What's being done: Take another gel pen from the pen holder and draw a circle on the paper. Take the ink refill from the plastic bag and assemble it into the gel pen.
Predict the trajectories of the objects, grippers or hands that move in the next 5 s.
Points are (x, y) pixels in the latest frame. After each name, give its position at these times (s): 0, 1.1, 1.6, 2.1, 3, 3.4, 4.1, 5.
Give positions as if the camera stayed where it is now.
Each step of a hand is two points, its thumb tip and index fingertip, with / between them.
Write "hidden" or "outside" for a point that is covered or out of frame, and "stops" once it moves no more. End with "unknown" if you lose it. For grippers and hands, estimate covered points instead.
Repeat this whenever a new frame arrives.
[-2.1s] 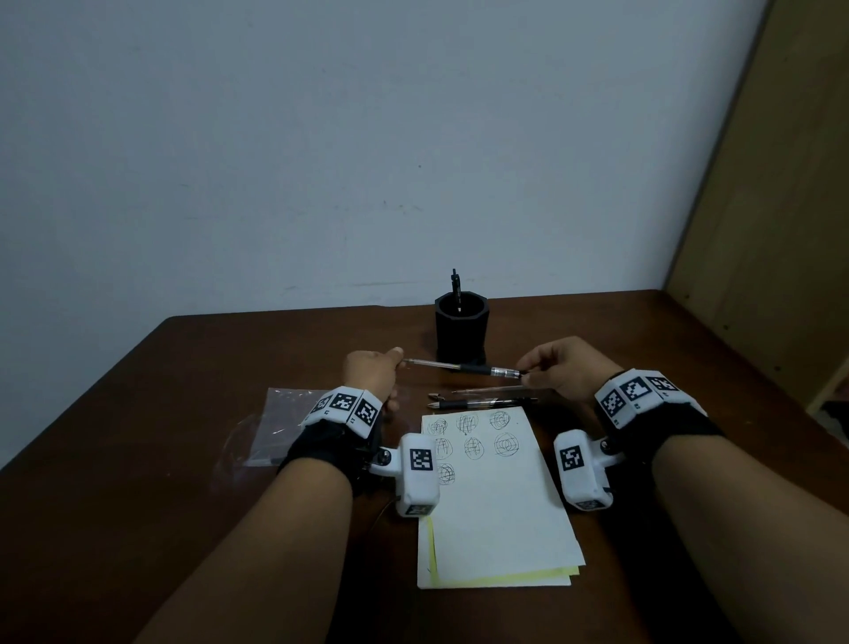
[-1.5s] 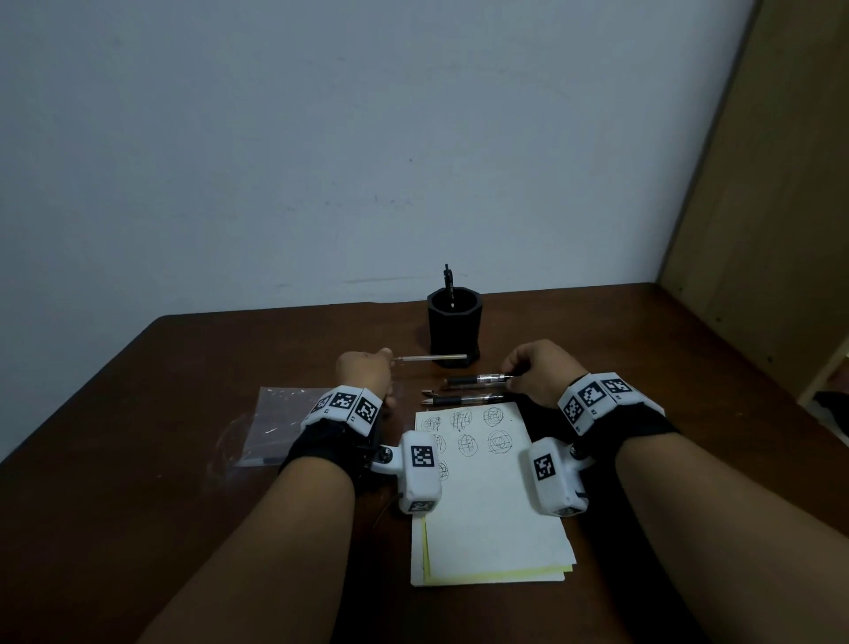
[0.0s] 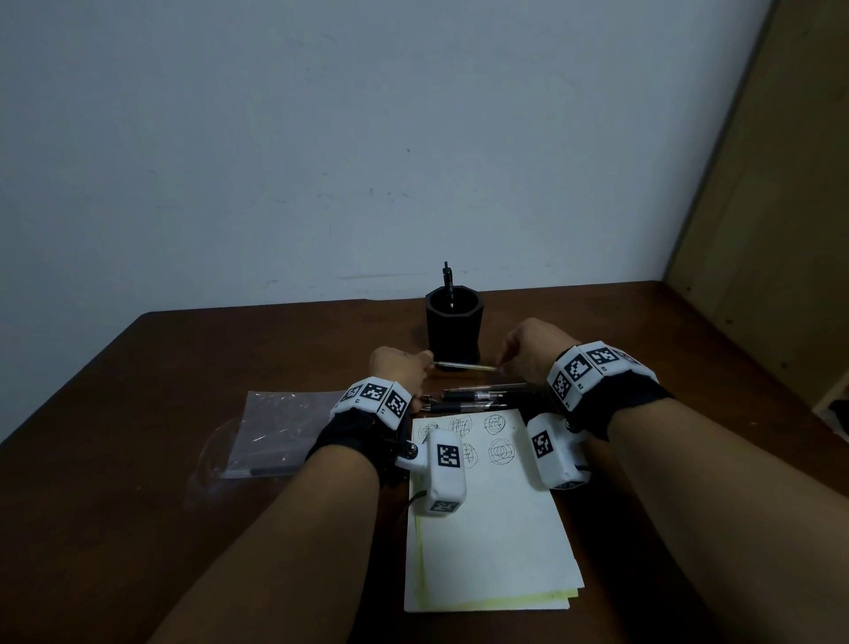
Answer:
pale empty ink refill: (464, 367) hidden (476, 391) stops
clear plastic bag: (279, 433) (300, 426) (309, 432) (307, 428) (303, 435) (296, 439) (315, 430) (274, 432)
black ink refill: hidden hidden hidden hidden hidden hidden (375, 393) (484, 367)
left hand: (430, 353)/(426, 373) (356, 366)/(360, 378) (276, 405)/(276, 414) (268, 414)/(277, 421) (257, 422)/(269, 422) (255, 420)/(264, 418) (272, 407)/(279, 414) (456, 381)/(456, 383)
right hand: (505, 367)/(498, 372) (418, 388)/(427, 383) (366, 420)/(376, 429) (352, 447)/(345, 445) (338, 450)/(341, 465) (338, 454)/(336, 473) (398, 358)/(407, 383) (467, 339)/(475, 366)

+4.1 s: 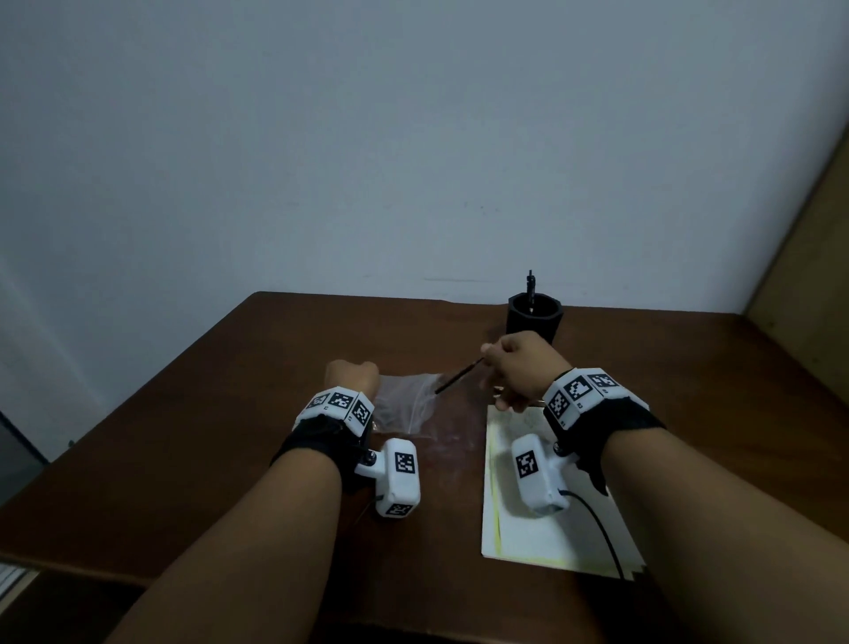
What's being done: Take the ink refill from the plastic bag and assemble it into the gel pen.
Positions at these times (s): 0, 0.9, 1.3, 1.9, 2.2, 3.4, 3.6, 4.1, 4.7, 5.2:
black gel pen with clear barrel: (565, 393) (565, 393) (565, 393) (565, 393) (565, 393) (565, 393) (557, 392) (547, 388) (554, 376) (550, 373)
clear plastic bag: (398, 402) (362, 398) stops
black ink refill: (460, 373) (557, 366) (597, 363) (618, 354) (611, 364) (525, 357) (502, 361) (479, 365) (486, 357) hidden
left hand: (367, 377)/(369, 384) (532, 373)/(533, 375) (509, 383)/(512, 391) (486, 372)/(497, 377) (493, 371)/(507, 375) (530, 347)/(529, 356) (504, 349)/(499, 354) (471, 354)/(472, 358) (474, 344)/(475, 349) (505, 345)/(498, 355)
right hand: (484, 346)/(490, 368) (546, 338)/(553, 361) (590, 385)/(596, 392) (631, 358)/(638, 357) (623, 372)/(633, 367) (552, 375)/(552, 385) (555, 377)/(554, 381) (568, 387)/(557, 390) (569, 390)/(560, 382) (559, 387)/(552, 378)

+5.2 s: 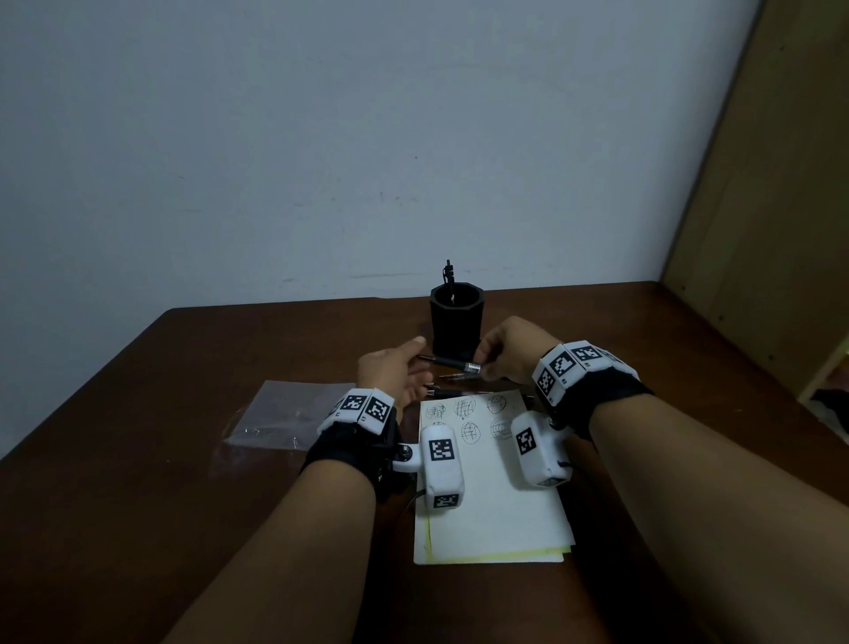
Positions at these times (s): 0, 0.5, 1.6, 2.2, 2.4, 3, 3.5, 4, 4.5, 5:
black gel pen with clear barrel: (471, 367) (480, 371) (490, 377) (489, 375) (490, 374) (481, 374) (469, 371) (463, 365) (459, 363) (457, 359)
left hand: (427, 342)/(421, 353) (426, 346)/(420, 363) (430, 374)/(416, 380) (427, 356)/(428, 365) (429, 358)/(429, 367) (442, 354)/(436, 368) (436, 356)/(431, 368) (428, 353)/(421, 367) (426, 349)/(418, 368) (429, 352)/(425, 359)
right hand: (485, 378)/(476, 370) (497, 380)/(489, 373) (510, 382)/(500, 377) (507, 384)/(498, 377) (507, 383)/(497, 375) (498, 381)/(490, 374) (483, 379)/(474, 375) (473, 362)/(471, 370) (467, 353)/(467, 363) (462, 365)/(467, 369)

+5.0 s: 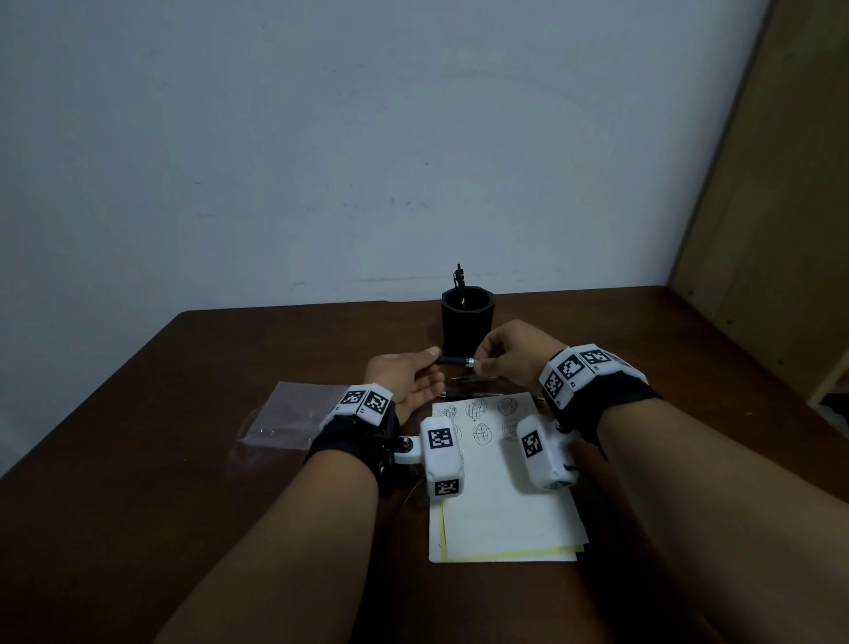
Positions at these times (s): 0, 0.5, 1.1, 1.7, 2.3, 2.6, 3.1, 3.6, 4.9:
black gel pen with clear barrel: (468, 361) (472, 361) (468, 362) (466, 361) (465, 361) (468, 359) (467, 365) (465, 364) (500, 352)
left hand: (442, 354)/(437, 361) (441, 359)/(437, 350) (438, 361)/(436, 359) (434, 357)/(436, 353) (434, 354)/(436, 354) (437, 348)/(437, 362) (438, 351)/(438, 358) (434, 354)/(437, 361) (453, 373)/(451, 381)
right hand: (474, 367)/(479, 370) (473, 375)/(486, 360) (469, 359)/(484, 374) (468, 357)/(485, 379) (465, 351)/(476, 370) (466, 375)/(479, 367) (466, 369)/(482, 376) (464, 361)/(486, 377) (466, 351)/(477, 362)

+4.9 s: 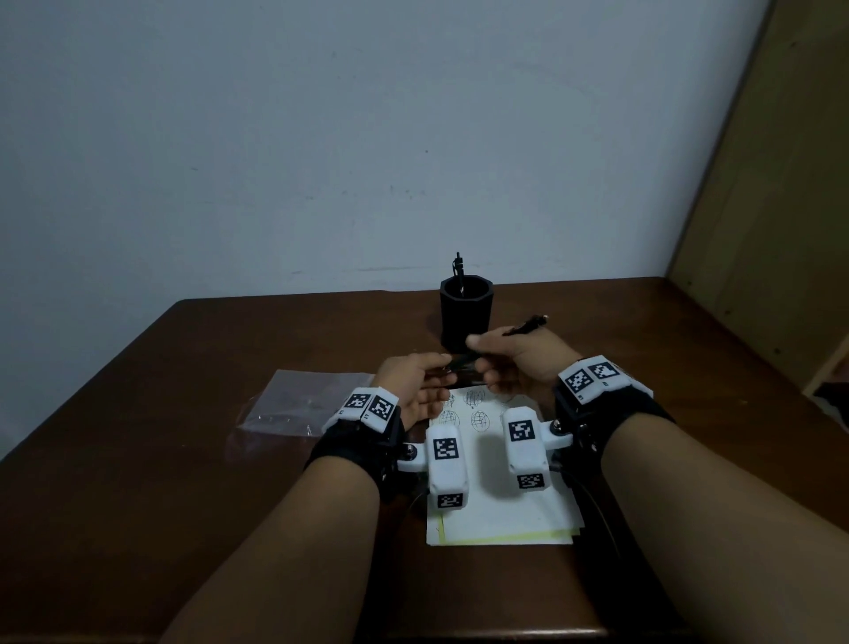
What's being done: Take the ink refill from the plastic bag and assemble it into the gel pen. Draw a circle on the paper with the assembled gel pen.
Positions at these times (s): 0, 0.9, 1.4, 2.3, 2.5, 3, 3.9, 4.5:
black gel pen with clear barrel: (499, 340) (518, 387) (524, 387) (525, 386) (521, 390) (528, 387) (529, 385) (536, 374)
left hand: (451, 362)/(450, 370) (448, 390)/(456, 402) (451, 392)/(450, 391) (449, 392)/(449, 395) (450, 394)/(449, 393) (444, 390)/(451, 402) (450, 393)/(451, 396) (467, 374)/(462, 388)
right hand: (465, 339)/(475, 350) (480, 415)/(502, 412) (487, 413)/(509, 409) (487, 411)/(510, 408) (484, 418)/(508, 413) (492, 412)/(514, 409) (494, 410)/(513, 407) (497, 361)/(502, 379)

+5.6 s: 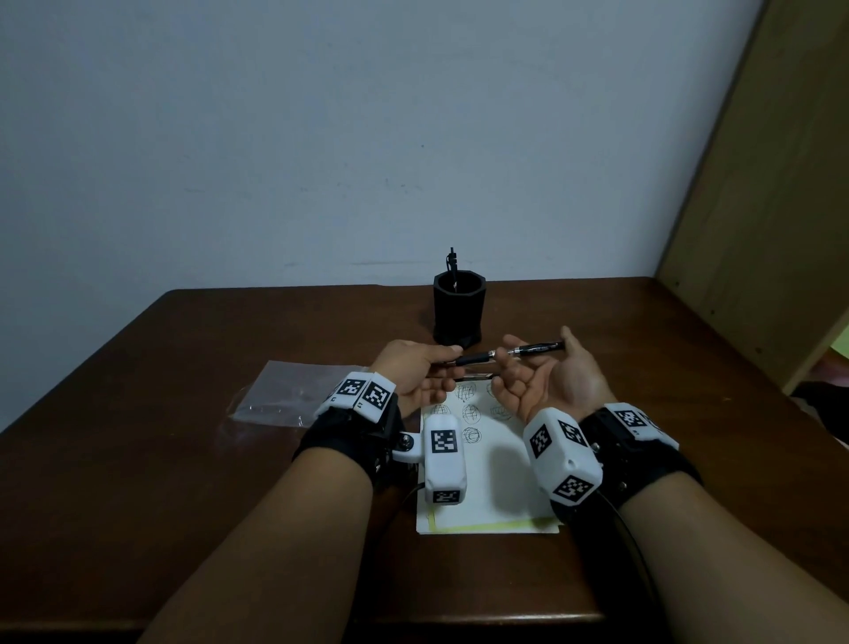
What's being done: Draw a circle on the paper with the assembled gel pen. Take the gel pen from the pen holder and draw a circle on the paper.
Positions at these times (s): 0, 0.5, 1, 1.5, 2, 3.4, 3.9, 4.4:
black gel pen with clear barrel: (504, 353) (486, 339) (480, 357) (478, 365) (477, 369) hidden (475, 369) (475, 369)
black retractable gel pen: (452, 274) (452, 274) (452, 274) (452, 274) (452, 274) (454, 262) (481, 223) (484, 309)
left hand: (463, 354)/(463, 362) (442, 348)/(441, 342) (442, 363)/(442, 352) (441, 365)/(445, 363) (436, 357)/(437, 361) (441, 264)/(447, 264) (448, 227)/(451, 234) (460, 314)/(466, 326)
right hand: (560, 326)/(496, 341) (512, 335)/(510, 341) (502, 358)/(506, 358) (509, 361)/(507, 368) (512, 359)/(515, 367) (451, 267)/(459, 269) (495, 196)/(494, 204) (524, 276)/(504, 289)

